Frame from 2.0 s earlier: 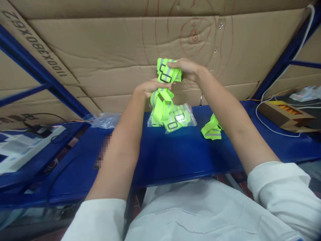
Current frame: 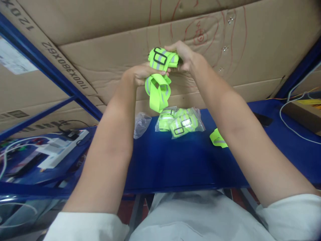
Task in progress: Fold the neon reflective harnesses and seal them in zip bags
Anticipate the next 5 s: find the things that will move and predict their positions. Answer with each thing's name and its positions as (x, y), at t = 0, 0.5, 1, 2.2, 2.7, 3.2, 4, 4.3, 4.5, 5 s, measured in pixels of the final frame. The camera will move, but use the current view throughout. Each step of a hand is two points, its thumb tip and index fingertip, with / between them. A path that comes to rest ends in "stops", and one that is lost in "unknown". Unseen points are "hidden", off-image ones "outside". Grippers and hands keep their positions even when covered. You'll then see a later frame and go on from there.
neon reflective harness with black buckles: (160, 70) (157, 80) (171, 109) (179, 141) (181, 159) (177, 139) (184, 128) (188, 120) (189, 119) (187, 96)
left hand: (166, 75)/(168, 72) (165, 83)/(166, 79) (180, 106)/(176, 105) unknown
right hand: (165, 49)/(161, 60) (155, 60)/(160, 63) (161, 98)/(167, 98) (183, 145)/(178, 135) (191, 162)/(184, 160) (175, 145)/(175, 123) (188, 118)/(186, 119) (196, 110)/(196, 112) (195, 111)/(197, 105) (184, 87)/(184, 79)

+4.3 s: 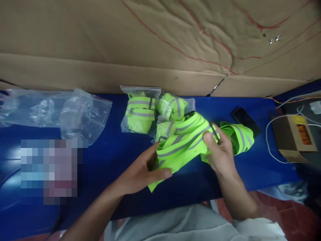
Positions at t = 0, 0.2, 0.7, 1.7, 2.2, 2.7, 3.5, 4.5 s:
neon reflective harness with black buckles: (183, 144) (186, 144) (199, 118) (190, 117) (199, 143) (173, 154) (174, 165) (166, 164)
left hand: (172, 175)/(175, 145) (166, 164)/(169, 146) (217, 137)/(204, 103) (204, 135)/(197, 120) unknown
right hand: (201, 133)/(196, 125) (199, 136)/(204, 119) (205, 117)/(212, 73) (203, 84)/(194, 76) (206, 110)/(189, 118) (174, 163)/(178, 130) (171, 156)/(173, 147) (164, 181)/(167, 152)

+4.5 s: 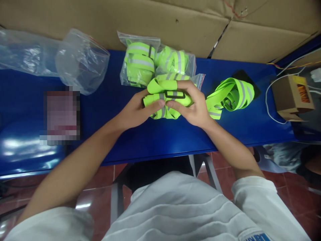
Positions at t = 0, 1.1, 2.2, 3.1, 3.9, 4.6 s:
neon reflective harness with black buckles: (167, 98) (159, 111) (197, 74) (165, 109) (164, 111) (161, 121)
clear plastic zip bag: (83, 62) (83, 62) (156, 74) (123, 104) (125, 108) (133, 111)
left hand: (165, 104)/(166, 96) (153, 86)/(154, 100) (150, 92)/(143, 66) (161, 112)/(160, 92) (156, 116)/(165, 93) (166, 116)/(173, 101)
right hand: (165, 106)/(167, 89) (161, 128)/(150, 106) (187, 93)/(191, 64) (165, 121)/(160, 94) (155, 125)/(159, 95) (165, 115)/(162, 87)

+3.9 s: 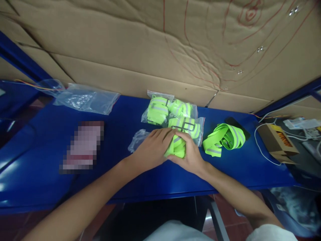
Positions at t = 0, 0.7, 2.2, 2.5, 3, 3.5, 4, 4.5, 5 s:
neon reflective harness with black buckles: (175, 146) (174, 155) (167, 167) (173, 151) (176, 161) (175, 155) (177, 154) (175, 152) (176, 152)
clear plastic zip bag: (140, 141) (147, 144) (165, 166) (172, 149) (175, 158) (174, 153) (176, 152) stops
left hand: (166, 150)/(177, 132) (176, 151)/(183, 139) (177, 146)/(179, 123) (176, 135)/(172, 121) (167, 134)/(170, 136) (168, 130)/(162, 126) (170, 132)/(169, 128) (169, 127)/(166, 128) unknown
right hand: (167, 158)/(174, 134) (181, 151)/(179, 130) (176, 165)/(183, 139) (183, 142)/(188, 124) (188, 140)/(194, 141) (187, 135)/(193, 134) (192, 134)/(188, 131) (191, 133)/(194, 134) (191, 131)/(196, 134)

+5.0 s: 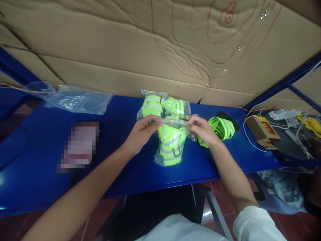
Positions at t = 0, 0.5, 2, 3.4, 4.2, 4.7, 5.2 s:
neon reflective harness with black buckles: (171, 145) (172, 145) (171, 151) (169, 159) (170, 160) (172, 161) (172, 163)
clear plastic zip bag: (171, 143) (172, 143) (171, 149) (169, 157) (169, 159) stops
right hand: (184, 125)/(189, 128) (183, 126)/(185, 128) (178, 129)/(180, 132) (175, 137)/(175, 137) (174, 138)/(176, 138) (172, 137)/(175, 138) (177, 132)/(175, 140)

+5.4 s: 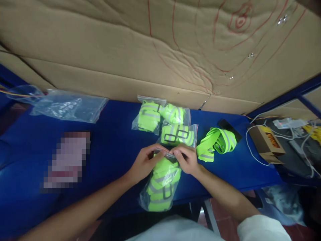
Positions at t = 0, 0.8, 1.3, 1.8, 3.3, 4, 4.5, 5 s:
neon reflective harness with black buckles: (162, 184) (158, 169) (159, 161) (160, 156) (167, 143) (170, 114) stops
clear plastic zip bag: (161, 181) (157, 167) (160, 159) (160, 154) (169, 140) (171, 113) stops
left hand: (168, 151)/(169, 155) (164, 146)/(164, 149) (165, 152)/(166, 152) (165, 149)/(168, 151) (162, 157)/(158, 138) (108, 108)/(100, 97) (109, 111)/(103, 106) (173, 155)/(189, 147)
right hand: (175, 152)/(170, 156) (171, 152)/(171, 151) (169, 153)/(169, 150) (170, 153)/(168, 150) (201, 142)/(194, 133) (222, 146)/(210, 139) (218, 145)/(224, 129) (225, 133)/(227, 128)

